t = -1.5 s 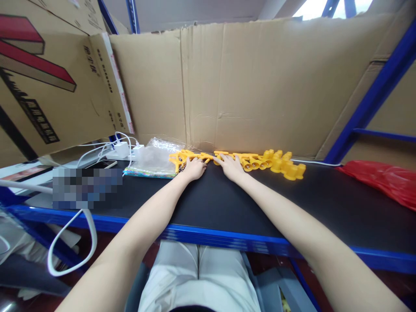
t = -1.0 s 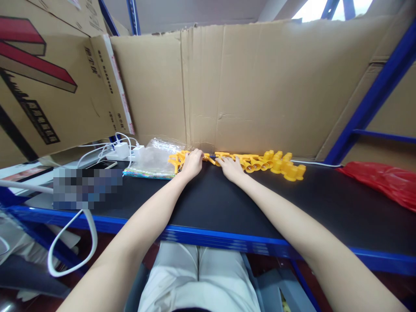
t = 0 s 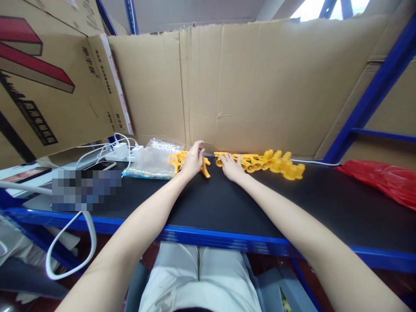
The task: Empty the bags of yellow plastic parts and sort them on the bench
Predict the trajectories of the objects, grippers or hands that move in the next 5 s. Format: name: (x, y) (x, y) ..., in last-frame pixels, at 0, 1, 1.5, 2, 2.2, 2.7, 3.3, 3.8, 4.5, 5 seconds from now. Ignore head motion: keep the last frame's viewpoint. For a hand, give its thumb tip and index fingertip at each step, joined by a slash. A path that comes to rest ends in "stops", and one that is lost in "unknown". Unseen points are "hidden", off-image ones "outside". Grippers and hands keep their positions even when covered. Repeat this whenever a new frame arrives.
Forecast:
yellow T-handle corkscrew: (205, 168) (204, 168) (210, 168) (210, 167) (210, 167) (211, 168) (214, 171) (214, 171) (214, 168) (214, 163)
yellow bell-shaped plastic sleeve: (289, 172) (289, 172) (290, 173) (286, 173) (272, 174) (247, 172) (239, 165) (241, 164) (240, 164) (235, 164)
left hand: (203, 150)/(205, 145) (213, 163)/(211, 165) (211, 172)/(208, 172) (211, 172)/(208, 173) (211, 172)/(208, 173) (211, 172)/(209, 173) (212, 174)/(210, 175) (212, 174)/(211, 175) (213, 170)/(213, 170) (215, 166)/(215, 162)
right hand: (225, 164)/(221, 156) (230, 162)/(229, 153) (288, 160)/(290, 158) (282, 168)/(284, 167) (269, 176)/(268, 173) (243, 177)/(246, 170) (242, 170)/(241, 165) (244, 169)/(243, 164) (239, 169)/(233, 163) (233, 168)/(227, 161)

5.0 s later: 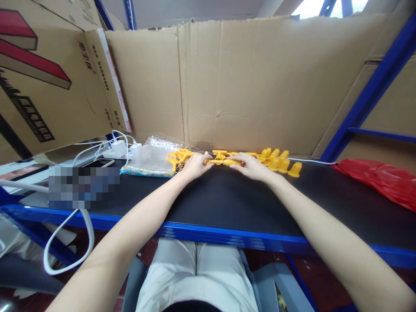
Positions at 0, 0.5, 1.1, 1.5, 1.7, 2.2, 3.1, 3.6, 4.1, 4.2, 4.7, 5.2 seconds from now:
right hand: (231, 166)/(225, 159) (234, 165)/(230, 155) (233, 163)/(231, 159) (237, 151)/(232, 166) (233, 162)/(231, 159) (236, 154)/(233, 171) (233, 157)/(231, 162) (232, 165)/(233, 160) (233, 159)/(234, 164) (233, 158)/(234, 165) (233, 157)/(230, 162) (233, 156)/(232, 161)

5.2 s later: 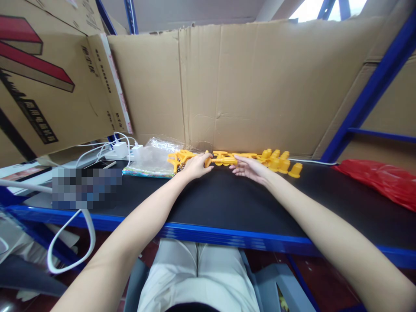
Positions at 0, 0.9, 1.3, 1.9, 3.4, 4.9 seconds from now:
yellow T-handle corkscrew: (211, 161) (219, 154) (217, 150) stops
yellow bell-shaped plastic sleeve: (228, 160) (236, 154) (229, 144) (214, 156) (214, 158) (212, 160)
yellow T-handle corkscrew: hidden hidden (202, 159) (201, 158) (202, 166) (205, 173)
left hand: (212, 167)/(213, 158) (208, 160)/(208, 151) (200, 167)/(202, 162) (201, 166)/(200, 161) (203, 153)/(202, 155) (210, 173)/(209, 173)
right hand: (234, 157)/(233, 162) (244, 149)/(241, 154) (226, 142)/(234, 141) (215, 160)/(214, 153) (217, 163)/(209, 156) (280, 165)/(278, 156)

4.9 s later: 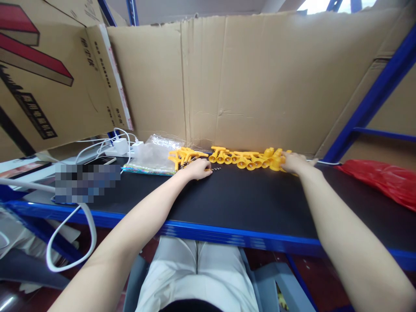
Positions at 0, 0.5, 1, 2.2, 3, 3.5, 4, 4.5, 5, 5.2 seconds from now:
yellow T-handle corkscrew: (206, 171) (202, 173) (200, 173) (208, 170) (210, 170) (213, 163) (212, 162) stops
yellow bell-shaped plastic sleeve: (281, 160) (266, 169) (243, 168) (237, 166) (238, 167) (232, 164) stops
left hand: (211, 172)/(210, 171) (211, 168)/(209, 169) (210, 164)/(203, 167) (204, 173)/(202, 171) (205, 173)/(205, 171) (210, 166)/(211, 163) (210, 166)/(212, 161) (210, 166)/(212, 160) stops
right hand: (282, 164)/(280, 155) (267, 165)/(269, 167) (242, 161)/(249, 164) (239, 173)/(237, 165) (244, 171)/(236, 165) (237, 168)/(232, 162) (235, 165)/(232, 158) (235, 163)/(234, 157) (236, 155)/(239, 166) (237, 151)/(238, 168)

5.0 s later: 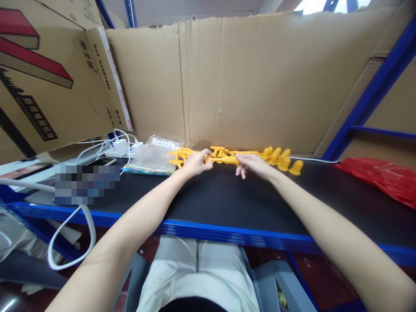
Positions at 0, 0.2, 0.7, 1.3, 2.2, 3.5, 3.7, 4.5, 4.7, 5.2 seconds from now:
yellow T-handle corkscrew: (211, 159) (211, 159) (211, 159) (211, 160) (212, 159) (212, 159) (212, 159) (213, 159) (218, 155) (215, 138)
yellow bell-shaped plastic sleeve: (229, 159) (231, 160) (229, 159) (230, 159) (229, 159) (230, 159) (228, 159) (229, 158) (235, 153) (225, 141)
left hand: (211, 163)/(211, 158) (211, 164)/(212, 157) (211, 164)/(210, 157) (216, 164)/(211, 157) (214, 165)/(212, 157) (214, 165)/(212, 157) (213, 164)/(211, 157) (218, 165)/(214, 156) (211, 156)/(209, 150) (194, 161)/(193, 159)
right hand: (234, 155)/(238, 165) (235, 150)/(237, 167) (234, 164)/(233, 154) (235, 164)/(234, 156) (235, 157)/(236, 164) (235, 154)/(233, 164) (234, 159)/(232, 156) (235, 153)/(233, 156) (241, 147)/(242, 150) (218, 145)/(223, 139)

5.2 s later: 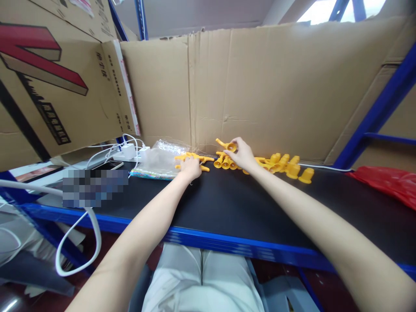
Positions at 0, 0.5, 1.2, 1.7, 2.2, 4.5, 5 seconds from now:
yellow T-handle corkscrew: (222, 144) (215, 153) (212, 154) (218, 154) stops
yellow bell-shaped plastic sleeve: (232, 147) (216, 157) (210, 161) (218, 163) stops
yellow T-handle corkscrew: hidden (201, 160) (202, 161) (204, 161) (207, 172) (206, 182) (206, 182)
left hand: (200, 166)/(199, 165) (207, 169)/(207, 168) (199, 161)/(201, 162) (197, 150)/(202, 147) (207, 150)/(210, 147) unknown
right hand: (225, 151)/(230, 145) (212, 160)/(210, 156) (213, 161)/(211, 160) (214, 161)/(214, 159) (218, 155)/(219, 155) (298, 170)/(295, 168) (295, 171)/(294, 168)

